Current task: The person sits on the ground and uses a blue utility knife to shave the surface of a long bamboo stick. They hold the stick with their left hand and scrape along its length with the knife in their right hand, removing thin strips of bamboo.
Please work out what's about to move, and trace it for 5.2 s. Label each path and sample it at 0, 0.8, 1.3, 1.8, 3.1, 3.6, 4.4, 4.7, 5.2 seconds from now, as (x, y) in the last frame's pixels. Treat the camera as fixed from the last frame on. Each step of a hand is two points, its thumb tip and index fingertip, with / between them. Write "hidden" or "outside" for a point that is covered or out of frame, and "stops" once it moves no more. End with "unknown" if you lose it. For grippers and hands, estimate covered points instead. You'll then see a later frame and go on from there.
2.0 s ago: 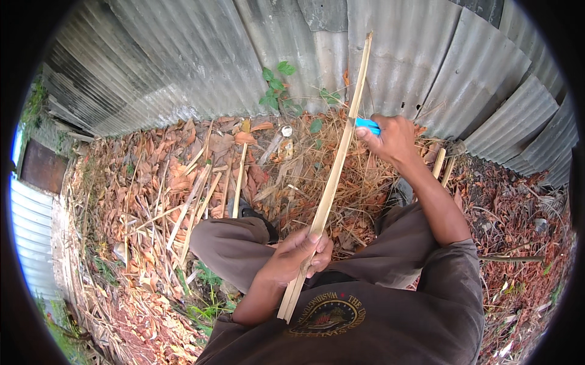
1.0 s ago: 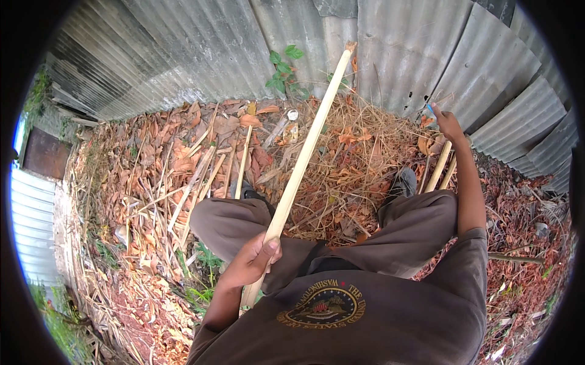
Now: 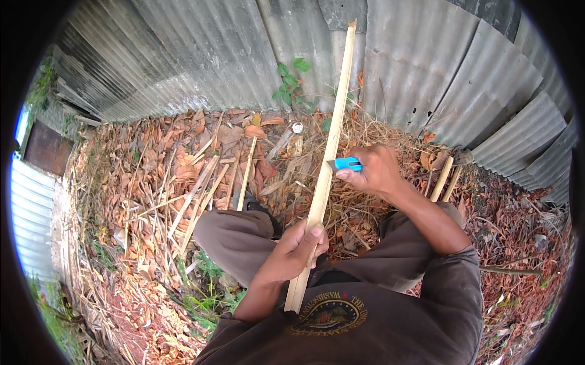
long bamboo stick: (327, 167) (359, 198) (297, 188) (317, 156) (320, 173) (328, 184) (317, 214) (308, 217) (312, 223)
blue utility knife: (350, 164) (422, 88) (463, 106) (334, 183) (362, 120) (375, 113) (403, 115) (381, 120) (395, 121)
left hand: (321, 228)/(322, 243) (324, 274)/(320, 284) (280, 265)/(284, 272) (309, 229)/(312, 217) (301, 221)/(299, 193) (307, 245)/(306, 219) (270, 276)/(272, 255) (272, 278)/(273, 258) (263, 291)/(263, 275)
right hand: (335, 172)/(361, 163) (406, 88)/(418, 98) (459, 100)/(459, 121) (322, 194)/(350, 179) (342, 134)/(368, 135) (369, 107)/(389, 116) (394, 113)/(410, 115) (375, 104)/(385, 125) (435, 105)/(445, 121)

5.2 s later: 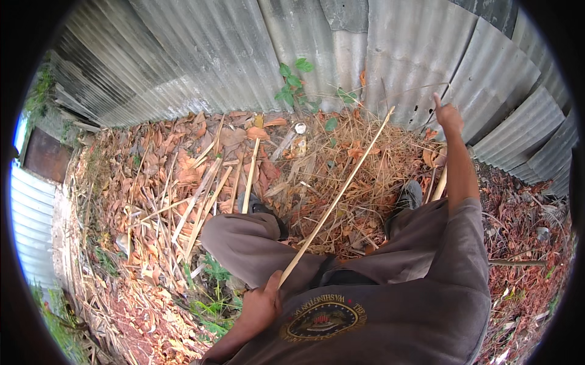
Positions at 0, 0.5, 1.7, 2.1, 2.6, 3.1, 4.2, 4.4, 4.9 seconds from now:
long bamboo stick: (321, 223) (317, 158) (363, 178) (353, 175) (351, 178) (355, 178) (357, 170) (369, 187) (358, 212)
blue utility knife: (398, 119) (414, 119) (388, 120) (371, 158) (369, 163) (384, 138) (392, 111) (427, 91) (433, 116)
left hand: (274, 293)/(274, 276) (310, 218)/(319, 214) (351, 233)/(357, 215) (342, 228)/(345, 207) (343, 237)/(345, 215) (342, 237)/(335, 212) (335, 251)/(331, 215) (331, 266)/(331, 232) (313, 283)/(319, 254)
right hand: (435, 103)/(445, 118) (404, 117)/(414, 129) (376, 125)/(397, 132) (355, 173)/(378, 160) (361, 169)/(381, 160) (364, 155)/(388, 153) (380, 112)/(398, 117) (413, 98)/(428, 105) (422, 115)/(437, 116)

